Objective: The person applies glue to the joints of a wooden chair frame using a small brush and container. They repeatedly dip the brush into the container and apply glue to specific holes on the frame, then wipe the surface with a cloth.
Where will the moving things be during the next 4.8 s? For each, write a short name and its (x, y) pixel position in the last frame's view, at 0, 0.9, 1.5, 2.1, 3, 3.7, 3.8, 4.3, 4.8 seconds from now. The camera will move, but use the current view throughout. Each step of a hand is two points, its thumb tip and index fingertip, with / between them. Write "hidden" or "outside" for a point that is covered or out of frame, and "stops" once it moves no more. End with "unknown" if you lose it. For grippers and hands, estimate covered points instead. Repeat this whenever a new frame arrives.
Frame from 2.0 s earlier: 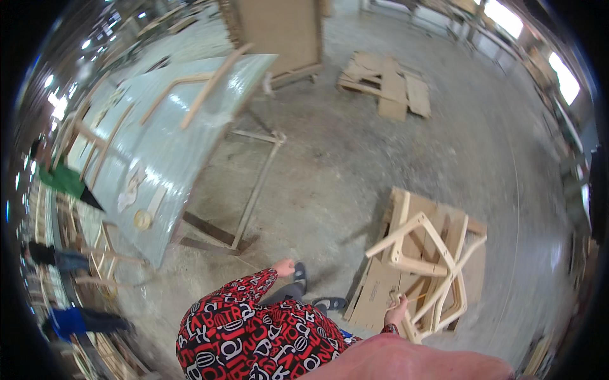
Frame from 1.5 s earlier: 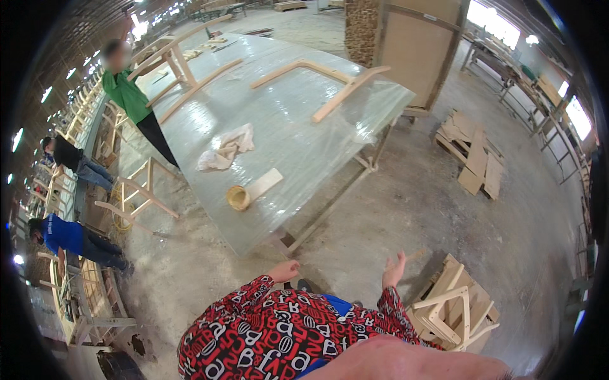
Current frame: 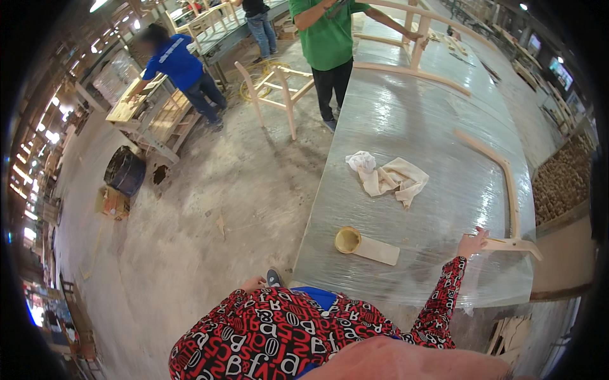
h-shaped wooden chair side frame: (513, 199) (444, 200) (456, 202) (453, 185) (437, 164) (446, 181) stops
thin wooden glue brush: (485, 237) (388, 283) (400, 287) (433, 210) (447, 135) (450, 142) (451, 145) (451, 139) (449, 135)
left hand: (269, 284)/(270, 278) (238, 222)/(243, 220) (315, 170)/(319, 168) (369, 151)/(381, 141) (353, 145)/(371, 134) stops
right hand: (468, 233)/(479, 225) (375, 276)/(387, 267) (405, 281)/(410, 275) (434, 207)/(435, 208) (445, 130)/(446, 136) (449, 137)/(447, 146) (450, 139)/(448, 147) (451, 134)/(450, 142) (445, 129)/(446, 139)

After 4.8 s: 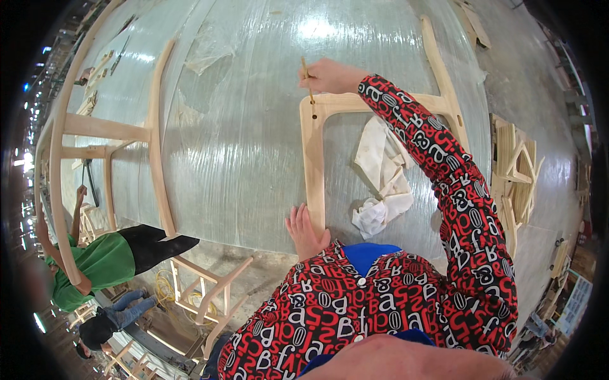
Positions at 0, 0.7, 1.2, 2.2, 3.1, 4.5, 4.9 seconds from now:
thin wooden glue brush: (307, 80) (335, 72) (364, 73) (473, 202) (446, 160) (335, 81) (341, 76)
left hand: (327, 229)/(306, 207) (327, 227)/(304, 203) (320, 220)/(296, 193) (394, 185)/(410, 175) (375, 182)/(388, 170) unknown
right hand: (300, 85)/(309, 84) (329, 66)/(333, 76) (378, 69)/(372, 71) (470, 198)/(471, 201) (441, 163)/(440, 158) (331, 83)/(338, 83) (331, 74)/(339, 81)

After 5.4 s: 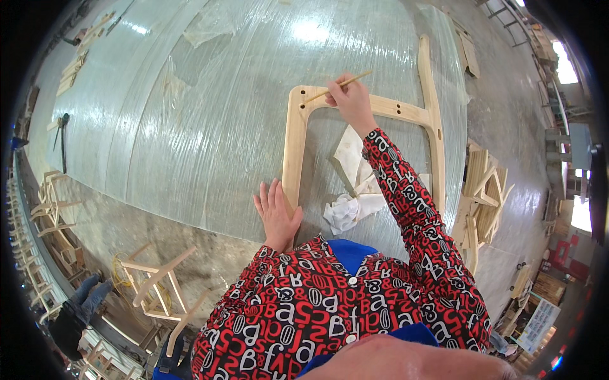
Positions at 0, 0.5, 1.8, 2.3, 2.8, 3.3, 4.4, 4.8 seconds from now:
thin wooden glue brush: (337, 87) (319, 91) (325, 90) (348, 105) (352, 110) (453, 188) (431, 192) (453, 156)
right hand: (329, 82)/(332, 89) (313, 90)/(320, 93) (317, 91)/(322, 101) (349, 98)/(345, 103) (355, 106)/(352, 109) (450, 180)/(447, 184) (433, 198)/(432, 196) (447, 154)/(445, 150)

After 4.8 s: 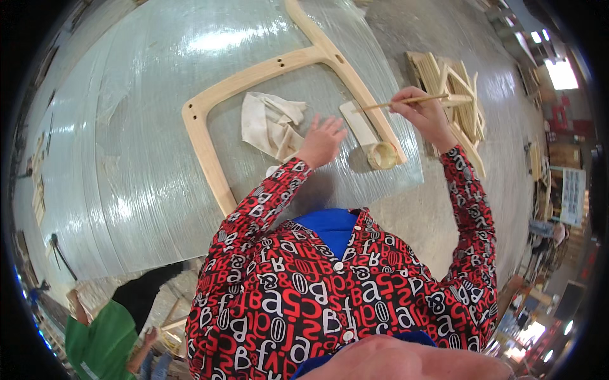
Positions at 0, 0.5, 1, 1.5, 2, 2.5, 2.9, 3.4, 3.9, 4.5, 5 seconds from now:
thin wooden glue brush: (402, 102) (317, 38) (299, 37) (304, 33) (300, 30) (314, 34) (321, 47) (331, 50) (335, 65) (415, 109) (405, 142)
left hand: (330, 144)/(341, 129) (234, 189)/(208, 171) (243, 197)/(213, 178) (244, 196)/(214, 177) unknown
right hand: (394, 104)/(391, 101) (309, 40)/(311, 39) (294, 40)/(299, 42) (297, 32)/(303, 36) (292, 33)/(299, 37) (306, 33)/(310, 41) (314, 41)/(316, 48) (333, 43)/(331, 47) (341, 63)/(337, 65) (419, 101)/(416, 109) (401, 144)/(404, 143)

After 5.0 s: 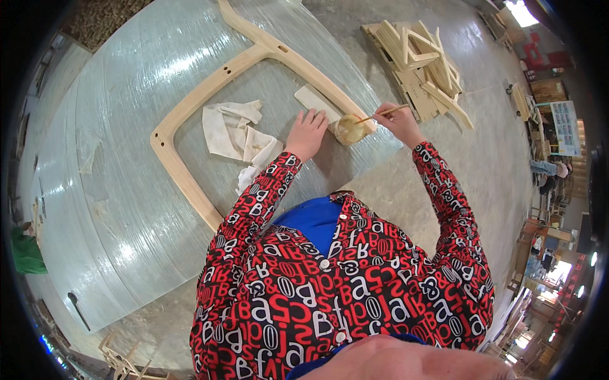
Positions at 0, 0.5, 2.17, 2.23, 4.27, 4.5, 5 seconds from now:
thin wooden glue brush: (379, 114) (379, 118) (368, 119) (369, 117) (294, 42) (287, 46) (267, 53)
left hand: (319, 133)/(326, 117) (320, 133)/(327, 118) (314, 140)/(321, 124) (315, 140)/(321, 125) (252, 114)/(237, 94) (245, 106)/(230, 86) (245, 110)/(228, 89)
right hand: (375, 116)/(378, 115) (382, 122)/(382, 121) (369, 119)/(369, 119) (370, 119)/(369, 121) (291, 41)/(291, 41) (284, 46)/(286, 45) (259, 57)/(264, 59)

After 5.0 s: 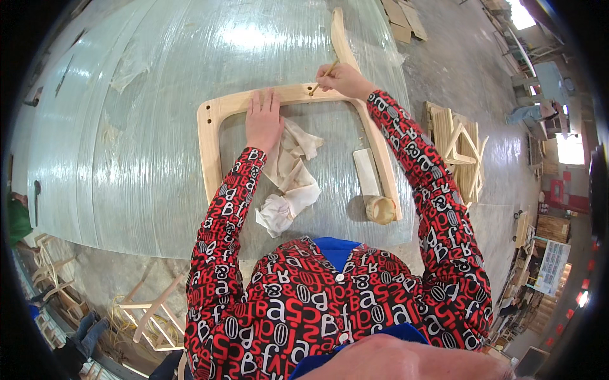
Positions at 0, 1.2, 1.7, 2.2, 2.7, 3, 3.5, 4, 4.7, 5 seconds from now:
thin wooden glue brush: (324, 77) (330, 86) (323, 75) (335, 77) (347, 83) (355, 87) (363, 101) (427, 176) (394, 196) (396, 200)
left hand: (281, 116)/(276, 92) (284, 117)/(280, 93) (284, 117)/(282, 93) (282, 118)/(279, 94) (282, 118)/(280, 94) (283, 118)/(280, 94) (283, 120)/(282, 96) (345, 177)/(356, 162) (344, 187)/(355, 179) (343, 186)/(354, 178)
right hand: (317, 77)/(318, 80) (321, 82)/(325, 88) (315, 78)/(318, 78) (327, 75)/(329, 83) (343, 76)/(340, 83) (354, 80)/(351, 84) (366, 97)/(363, 100) (429, 171)/(427, 176) (392, 198)/(394, 197) (395, 203)/(394, 201)

